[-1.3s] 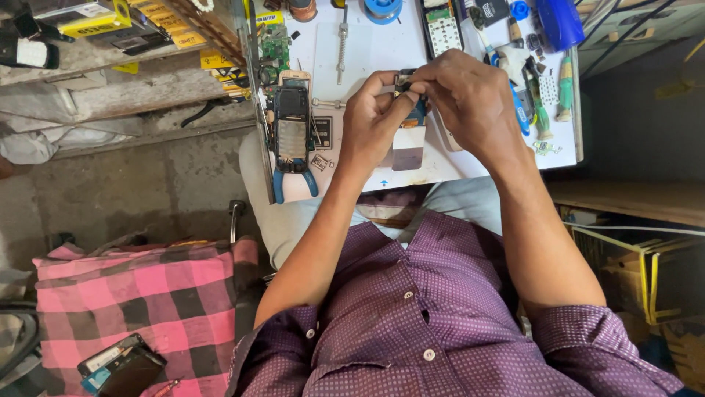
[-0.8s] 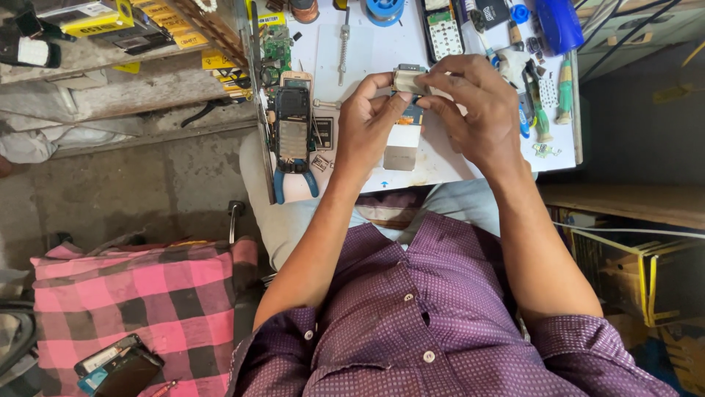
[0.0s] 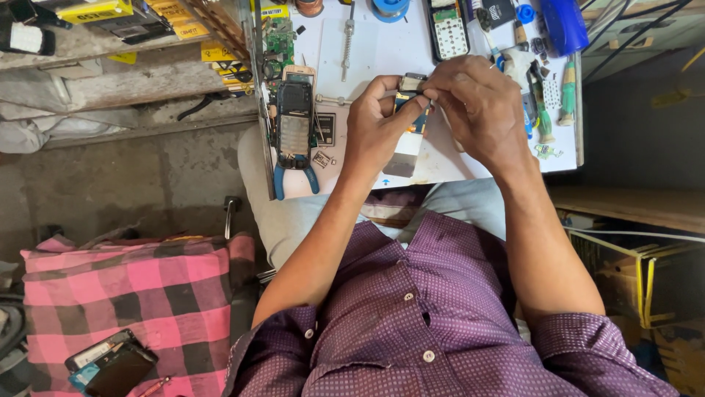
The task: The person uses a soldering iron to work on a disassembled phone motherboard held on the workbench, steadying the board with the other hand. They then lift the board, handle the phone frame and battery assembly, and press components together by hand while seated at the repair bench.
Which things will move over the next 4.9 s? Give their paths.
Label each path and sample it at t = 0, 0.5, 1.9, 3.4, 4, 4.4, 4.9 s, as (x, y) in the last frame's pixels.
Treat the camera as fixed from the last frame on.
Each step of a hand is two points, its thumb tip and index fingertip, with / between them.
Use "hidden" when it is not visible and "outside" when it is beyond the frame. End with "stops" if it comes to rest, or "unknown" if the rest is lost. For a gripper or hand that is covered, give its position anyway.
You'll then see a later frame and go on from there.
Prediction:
phone motherboard with attached screen: (410, 125) (409, 128) (405, 128) (398, 123) (392, 119) (391, 116) (386, 117)
left hand: (424, 98)/(416, 83) (424, 102)/(415, 83) (407, 101)/(408, 93) (395, 115)/(396, 78) (391, 108)/(390, 75) (392, 104)/(392, 71) (387, 104)/(386, 71)
right hand: (433, 91)/(433, 85) (437, 86)/(443, 83) (420, 97)/(416, 89) (418, 85)/(417, 72) (400, 102)/(398, 95) (394, 105)/(391, 98) (388, 106)/(384, 100)

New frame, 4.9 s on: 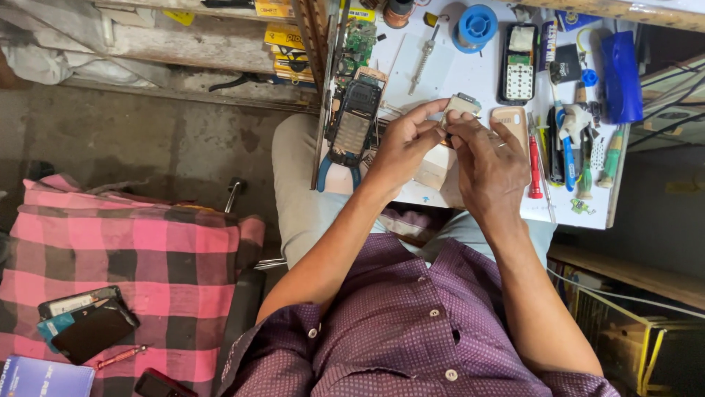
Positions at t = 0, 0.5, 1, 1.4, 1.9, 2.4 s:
phone motherboard with attached screen: (445, 143) (446, 139) (444, 133) (443, 130) (448, 125) (457, 119)
left hand: (444, 131)/(451, 101) (434, 126)/(449, 100) (449, 114)/(449, 96) (443, 118)/(444, 94) (446, 116)/(447, 86) (451, 114)/(449, 93)
right hand: (456, 135)/(454, 127) (446, 148)/(461, 131) (428, 170)/(447, 138) (434, 166)/(451, 137) (482, 131)/(486, 122) (475, 111)/(488, 101)

